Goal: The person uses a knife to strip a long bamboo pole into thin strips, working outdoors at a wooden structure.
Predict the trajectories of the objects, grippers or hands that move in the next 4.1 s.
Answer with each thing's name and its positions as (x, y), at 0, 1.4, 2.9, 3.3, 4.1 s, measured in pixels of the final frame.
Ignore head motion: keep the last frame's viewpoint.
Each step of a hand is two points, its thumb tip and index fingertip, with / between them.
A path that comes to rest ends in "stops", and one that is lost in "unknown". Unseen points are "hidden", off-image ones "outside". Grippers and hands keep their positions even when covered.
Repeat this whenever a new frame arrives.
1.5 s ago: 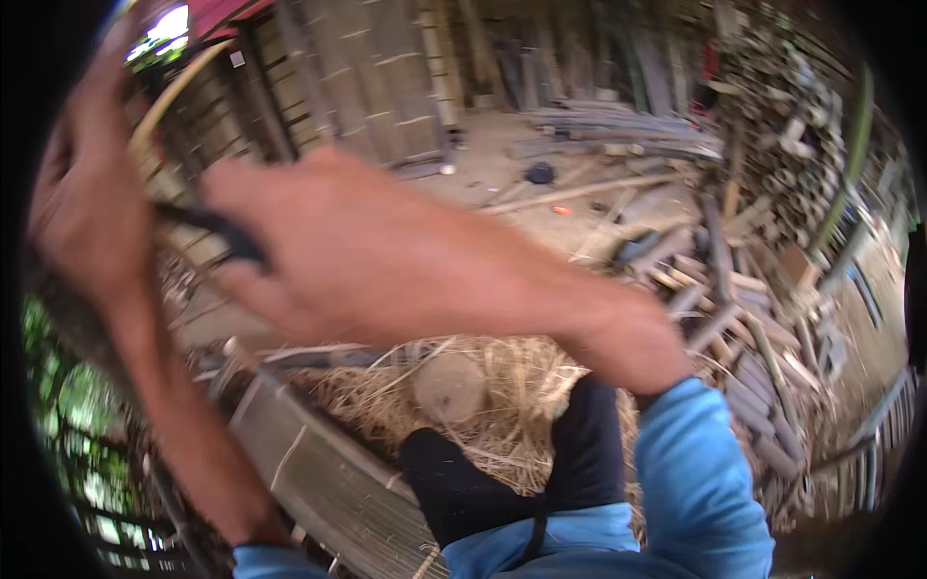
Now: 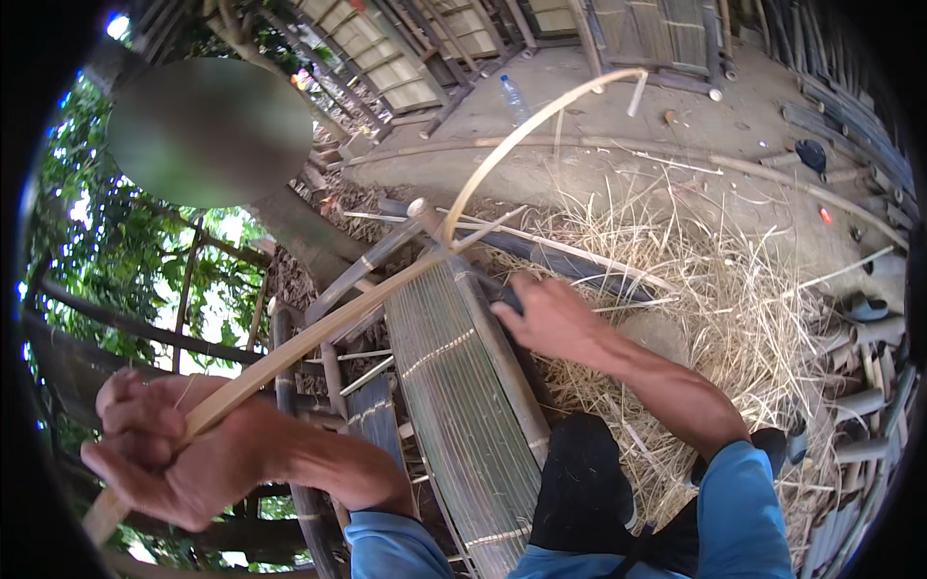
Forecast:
long knife with black handle: (485, 281) (435, 415) (619, 419) (647, 461) (692, 422)
long bamboo strip: (297, 347) (251, 470) (586, 458) (620, 481) (669, 512)
right hand: (502, 313)/(522, 301) (490, 507)/(581, 437) (619, 442)/(637, 428) (659, 501)/(681, 483) (691, 455)/(707, 447)

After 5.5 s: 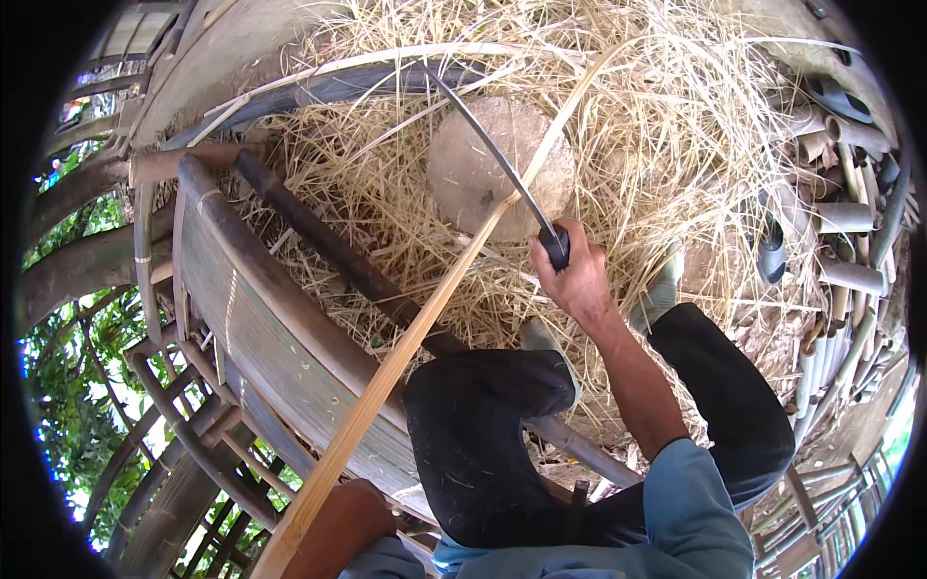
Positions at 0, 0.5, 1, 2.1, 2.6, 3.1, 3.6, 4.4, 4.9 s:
long knife with black handle: (510, 174) (481, 186) (524, 182) (408, 535) outside (406, 558) (427, 349) (404, 541) outside
long bamboo strip: hidden (396, 381) (384, 385) hidden hidden hidden outside hidden hidden
right hand: (534, 244)/(554, 227) (533, 246)/(557, 229) (544, 246)/(567, 231) outside/(508, 569) outside (445, 577)/(458, 576) (520, 396)/(526, 388) outside/(492, 576) outside

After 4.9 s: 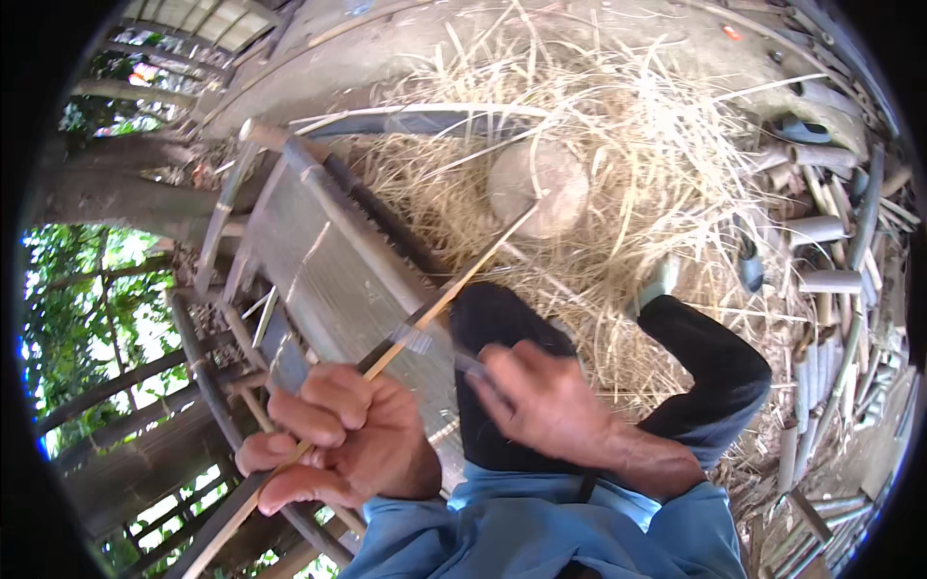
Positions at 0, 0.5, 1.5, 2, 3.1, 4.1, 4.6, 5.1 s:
long knife with black handle: (427, 345) (471, 274) (534, 252) (495, 245) (400, 341) (677, 162) (739, 276) (353, 367)
long bamboo strip: (377, 362) (397, 333) (362, 295) (393, 298) (404, 290) (328, 118) hidden (273, 261)
left hand: (269, 513)/(290, 454) (254, 504)/(278, 446) (228, 408)/(228, 350) (253, 429)/(248, 387) (265, 466)/(300, 402) (456, 148)/(432, 109) (160, 454)/(166, 438) (338, 455)/(345, 438)
right hand: (481, 383)/(492, 364) (509, 334)/(522, 323) (562, 271)/(569, 259) (520, 298)/(530, 291) (490, 346)/(484, 319) (680, 222)/(696, 223) (691, 378)/(704, 403) (375, 422)/(431, 384)

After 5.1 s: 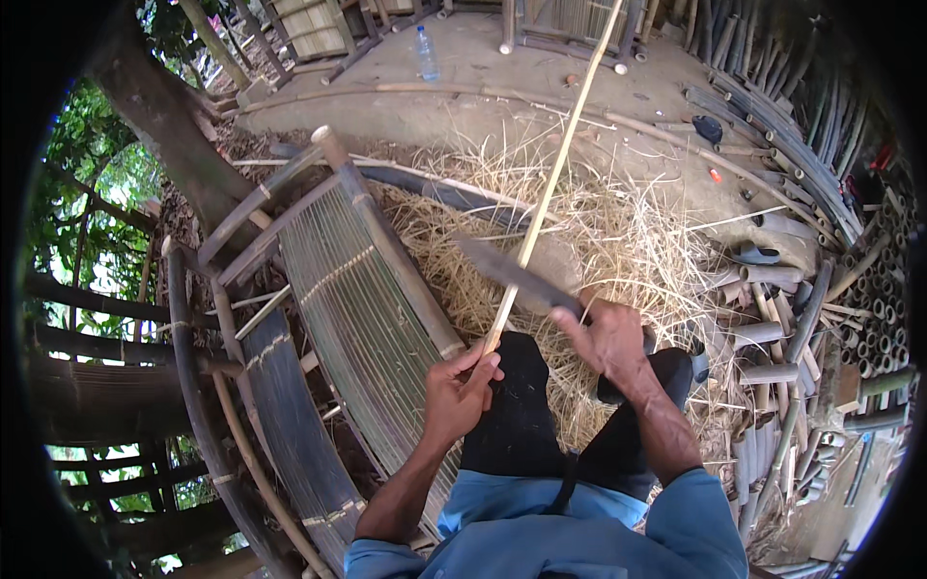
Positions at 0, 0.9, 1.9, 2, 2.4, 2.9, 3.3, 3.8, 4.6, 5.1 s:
long knife with black handle: (536, 285) (599, 246) (569, 307) (546, 371) (535, 425) (613, 247) (564, 360) (627, 238) (550, 406) (667, 244)
long bamboo strip: (547, 195) (616, 242) (565, 291) (548, 309) (543, 314) (575, 306) (558, 312) (582, 321) (557, 318) (621, 314)
left hand: (492, 356)/(498, 345) (524, 459)/(523, 452) (534, 444)/(534, 429) (532, 437)/(531, 417) (522, 440)/(525, 425) (530, 497)/(530, 488) (514, 461)/(505, 445) (515, 487)/(506, 470) (538, 446)/(538, 426) (531, 525)/(528, 517)
right hand: (555, 316)/(579, 307) (626, 272)/(631, 274) (594, 334)/(607, 332) (570, 390)/(587, 376) (555, 423)/(577, 404) (629, 271)/(648, 291) (586, 378)/(604, 353) (645, 275)/(653, 290) (570, 420)/(588, 403) (656, 240)/(652, 250)

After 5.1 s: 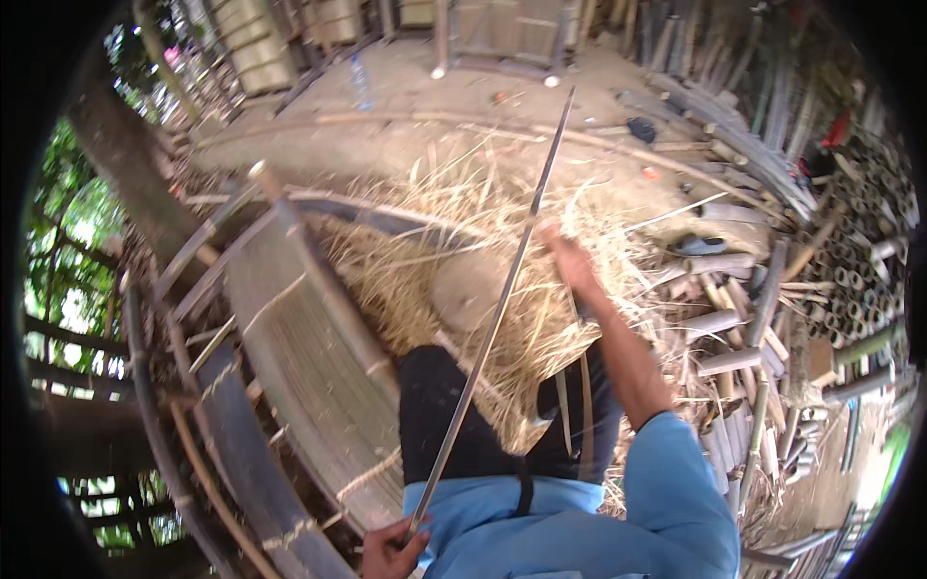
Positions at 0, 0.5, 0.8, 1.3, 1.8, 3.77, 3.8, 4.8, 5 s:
long knife with black handle: (550, 239) (449, 299) (440, 363) (453, 364) (434, 387) (405, 432) (404, 435) (420, 279) (513, 179)
long bamboo strip: (497, 316) (449, 282) (423, 268) (430, 271) (423, 271) (400, 335) (399, 338) (380, 339) (443, 361)
left hand: (421, 533)/(423, 525) (424, 418)/(436, 410) (408, 416)/(420, 408) (407, 416)/(421, 415) (403, 421)/(417, 416) (402, 447)/(408, 434) (404, 448)/(409, 436) (375, 536)/(387, 538) (390, 572)/(403, 576)
right hand: (533, 236)/(538, 248) (470, 321)/(474, 327) (459, 377)/(480, 366) (467, 380)/(490, 369) (457, 395)/(479, 377) (423, 422)/(452, 401) (423, 429)/(452, 407) (444, 282)/(474, 290) (516, 198)/(536, 227)

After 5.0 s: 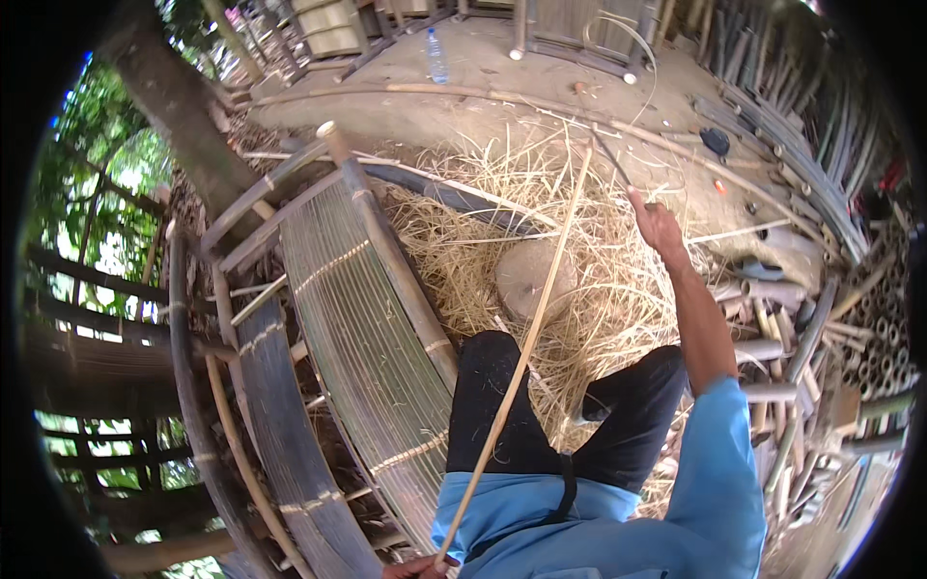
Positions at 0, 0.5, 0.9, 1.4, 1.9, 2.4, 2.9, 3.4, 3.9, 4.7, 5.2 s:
long knife with black handle: (618, 169) (480, 392) (518, 284) (613, 172) (479, 387) (513, 300) (540, 296) (653, 198) (655, 252) (556, 306) (577, 278)
long bamboo strip: (532, 340) (489, 317) (502, 316) (544, 338) (484, 329) (486, 330) (510, 338) (564, 359) (460, 469) (347, 361) (478, 238)
left hand: (432, 554)/(443, 560) (462, 429)/(478, 424) (464, 451)/(476, 446) (454, 543)/(459, 542) (471, 416)/(475, 407) (465, 441)/(467, 433) (462, 473)/(464, 464) (437, 532)/(440, 525) (362, 570)/(366, 559) (247, 406)/(234, 339) (401, 202)/(417, 226)
right hand: (620, 189)/(631, 222) (502, 402)/(532, 384) (524, 339)/(550, 329) (618, 192)/(634, 213) (504, 386)/(528, 375) (524, 357)/(549, 350) (544, 330)/(568, 329) (647, 237)/(655, 227) (646, 254)/(631, 266) (535, 286)/(532, 300) (577, 302)/(579, 291)

